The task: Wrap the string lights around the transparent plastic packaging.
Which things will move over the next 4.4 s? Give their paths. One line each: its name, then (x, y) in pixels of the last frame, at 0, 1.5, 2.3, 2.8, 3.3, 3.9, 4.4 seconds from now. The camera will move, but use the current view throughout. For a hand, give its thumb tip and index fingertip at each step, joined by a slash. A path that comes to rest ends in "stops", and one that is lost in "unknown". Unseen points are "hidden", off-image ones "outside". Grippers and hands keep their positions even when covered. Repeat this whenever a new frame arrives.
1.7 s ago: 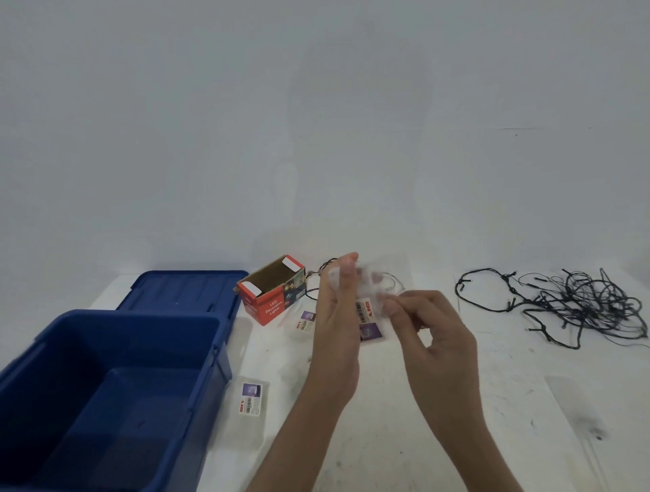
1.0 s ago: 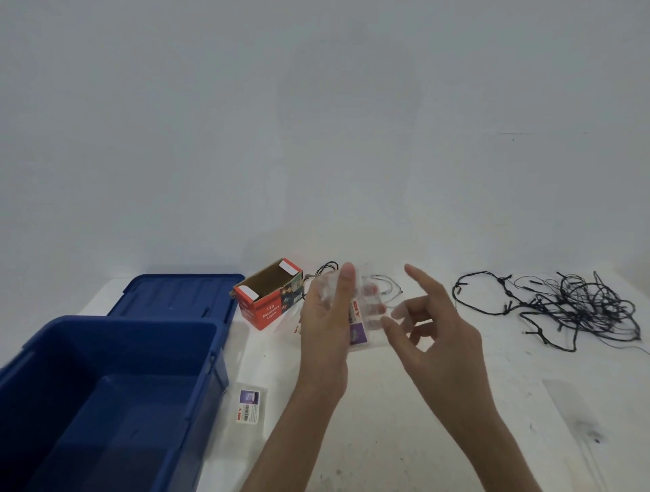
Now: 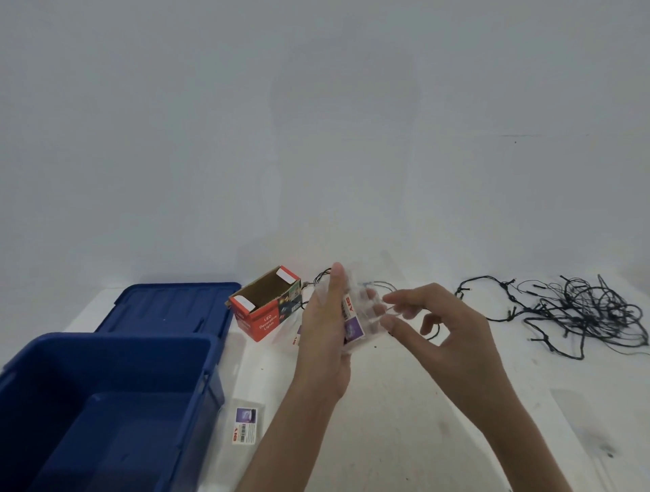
clear labelled plastic pouch with string lights inside: (357, 307) (351, 283) (376, 347) (376, 374) stops
string lights with clear battery case: (586, 427) (586, 427) (586, 427) (586, 427) (586, 427) (618, 452) outside
left hand: (341, 266)/(358, 271) (333, 246)/(344, 248) (362, 374)/(362, 308) (367, 380)/(377, 357) (472, 394)/(468, 372) outside/(598, 425) outside
right hand: (385, 319)/(381, 301) (346, 326)/(376, 240) (384, 365)/(375, 311) (367, 385)/(371, 350) (521, 392)/(511, 357) (590, 419)/(576, 395) outside

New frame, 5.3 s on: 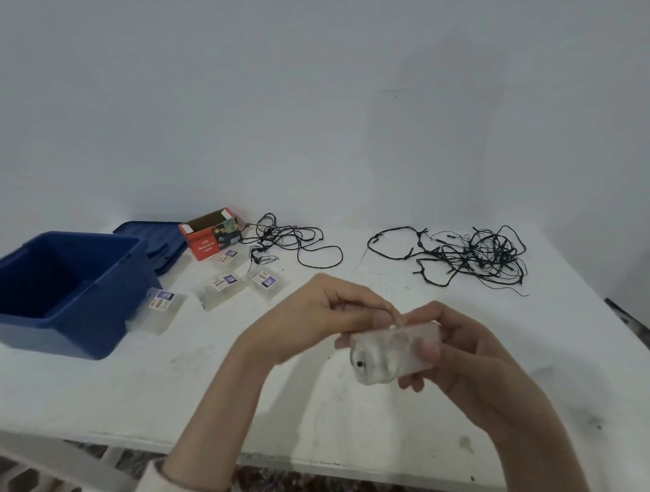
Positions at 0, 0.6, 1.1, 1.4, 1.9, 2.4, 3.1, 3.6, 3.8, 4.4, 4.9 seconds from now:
string lights with clear battery case: (394, 353) (406, 275) (403, 276) (405, 298) (424, 232) (383, 305) (406, 239) (365, 298) (370, 309) (403, 242) (387, 266)
left hand: (391, 321)/(406, 326) (379, 325)/(394, 299) (382, 262)/(380, 269) (394, 257)/(404, 256) (402, 290)/(418, 287) (394, 275)/(392, 280) (373, 302)/(387, 284) (365, 251)/(364, 262) (354, 272)/(362, 279) (381, 303)/(395, 295) (371, 240)/(376, 253)
right hand: (425, 355)/(403, 331) (420, 286)/(428, 271) (401, 282)/(406, 267) (441, 301)/(418, 273) (437, 241)/(441, 222) (392, 300)/(389, 289) (421, 247)/(425, 234) (378, 300)/(375, 289) (382, 308)/(378, 297) (416, 256)/(422, 235) (396, 276)/(393, 257)

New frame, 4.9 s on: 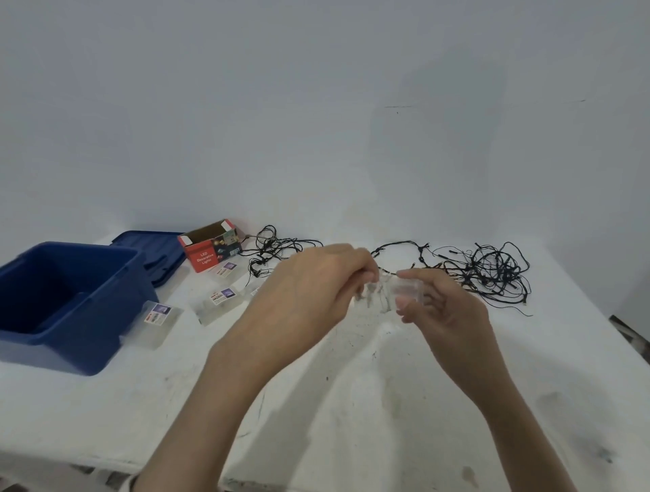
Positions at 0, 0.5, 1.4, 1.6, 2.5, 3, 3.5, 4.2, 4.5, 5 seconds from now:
clear labelled plastic pouch: (152, 324) (152, 324) (152, 324) (152, 324) (152, 324) (152, 324) (152, 324) (152, 324) (159, 309) (172, 280)
string lights with clear battery case: (389, 294) (392, 286) (381, 291) (361, 316) (385, 289) (357, 338) (329, 274) (211, 283) (201, 282) (204, 250)
left hand: (373, 265)/(377, 277) (366, 303)/(379, 317) (367, 263)/(369, 269) (362, 253)/(370, 261) (355, 312)/(361, 315) (356, 302)/(360, 307) (314, 295)/(328, 283) (208, 276)/(221, 287) (183, 304)/(183, 277) (184, 283)/(179, 232)
right hand: (398, 300)/(395, 280) (428, 305)/(403, 273) (393, 291)/(392, 272) (380, 325)/(374, 295) (390, 293)/(390, 270) (379, 337)/(359, 309) (344, 289)/(323, 278) (213, 275)/(209, 279) (203, 275)/(196, 278) (208, 248)/(203, 250)

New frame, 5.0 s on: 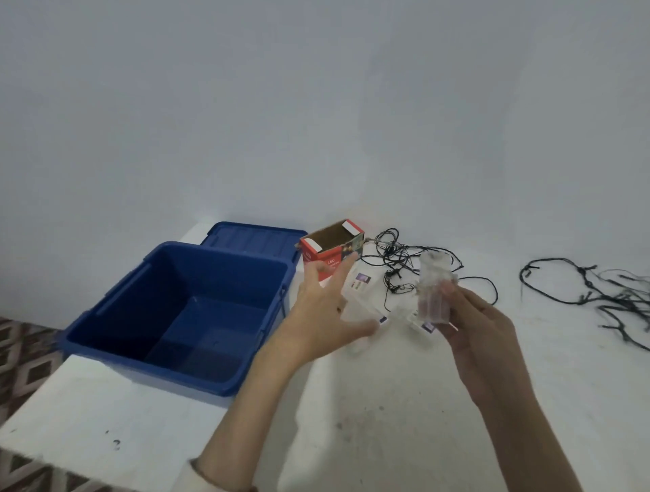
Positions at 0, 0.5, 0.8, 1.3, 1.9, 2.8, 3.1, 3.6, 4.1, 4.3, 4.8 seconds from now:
clear labelled plastic pouch: (359, 312) (421, 281) (432, 266) (442, 269) (445, 263) (440, 267) (436, 265) (429, 265) (438, 259) (434, 255) (436, 263)
string lights with clear battery case: (435, 287) (481, 259) (485, 259) (460, 262) (451, 263) hidden hidden hidden hidden hidden hidden
left hand: (382, 321)/(360, 250) (406, 238)/(444, 260) (415, 231)/(446, 253) (432, 230)/(451, 230) (434, 232)/(453, 227) (440, 236)/(440, 225) (447, 235)/(432, 229) (438, 220)/(423, 217) (442, 227)/(432, 219) (435, 220)/(425, 209) (440, 256)/(408, 202)
right hand: (445, 287)/(429, 286) (499, 256)/(476, 252) (493, 253)/(490, 246) (482, 256)/(468, 264) (483, 257)/(442, 266) (482, 262)/(481, 235) (470, 272)/(465, 241) (468, 278)/(442, 240) (472, 255)/(471, 237) (468, 251)/(459, 228) (437, 299)/(462, 219)

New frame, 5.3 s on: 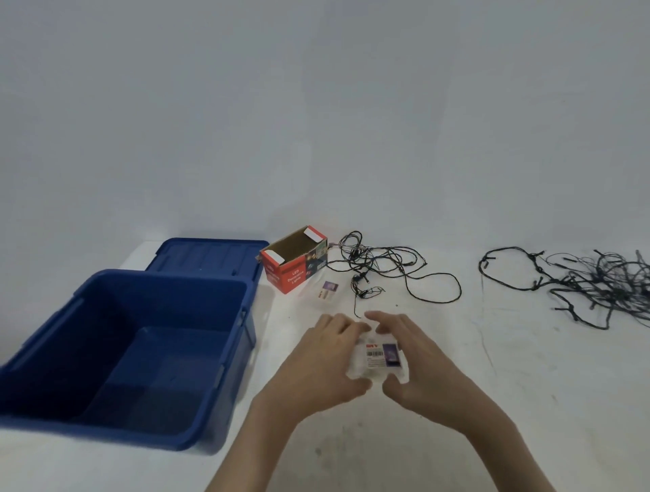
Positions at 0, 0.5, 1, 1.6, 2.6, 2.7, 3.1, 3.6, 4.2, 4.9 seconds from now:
clear labelled plastic pouch: (374, 355) (357, 388) stops
left hand: (375, 370)/(375, 313) (362, 409)/(353, 354) (544, 375)/(536, 344) outside outside outside outside outside outside outside
right hand: (382, 374)/(362, 312) (370, 405)/(341, 348) (549, 366)/(537, 320) outside outside outside outside outside outside outside

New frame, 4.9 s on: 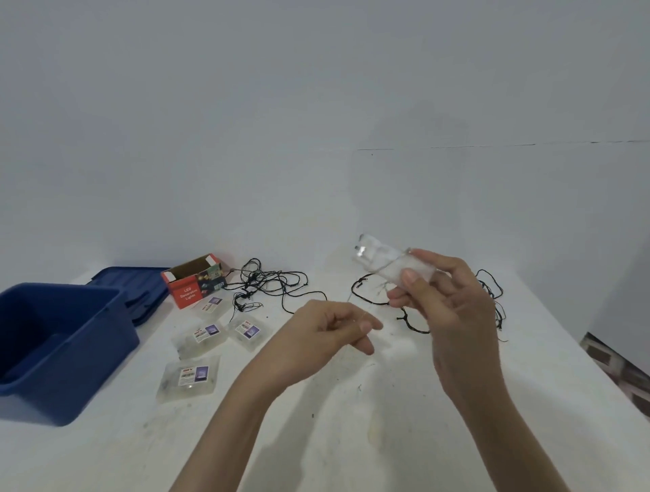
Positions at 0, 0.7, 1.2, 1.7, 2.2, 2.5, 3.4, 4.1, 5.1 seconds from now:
string lights with clear battery case: (393, 262) (376, 350) (416, 269) (392, 330) (398, 296) (397, 279) (365, 328) (347, 308) (249, 306)
left hand: (369, 321)/(385, 327) (375, 292)/(381, 293) (376, 334)/(391, 332) (368, 295)/(368, 304) (378, 319)/(390, 332) (371, 332)/(388, 322) (346, 320)/(358, 323) (352, 328)/(350, 339) (280, 327)/(297, 315)
right hand: (404, 272)/(409, 254) (394, 338)/(383, 317) (430, 273)/(433, 258) (399, 316)/(393, 304) (419, 301)/(404, 282) (408, 285)/(410, 267) (411, 336)/(382, 311) (369, 314)/(369, 296) (313, 332)/(296, 323)

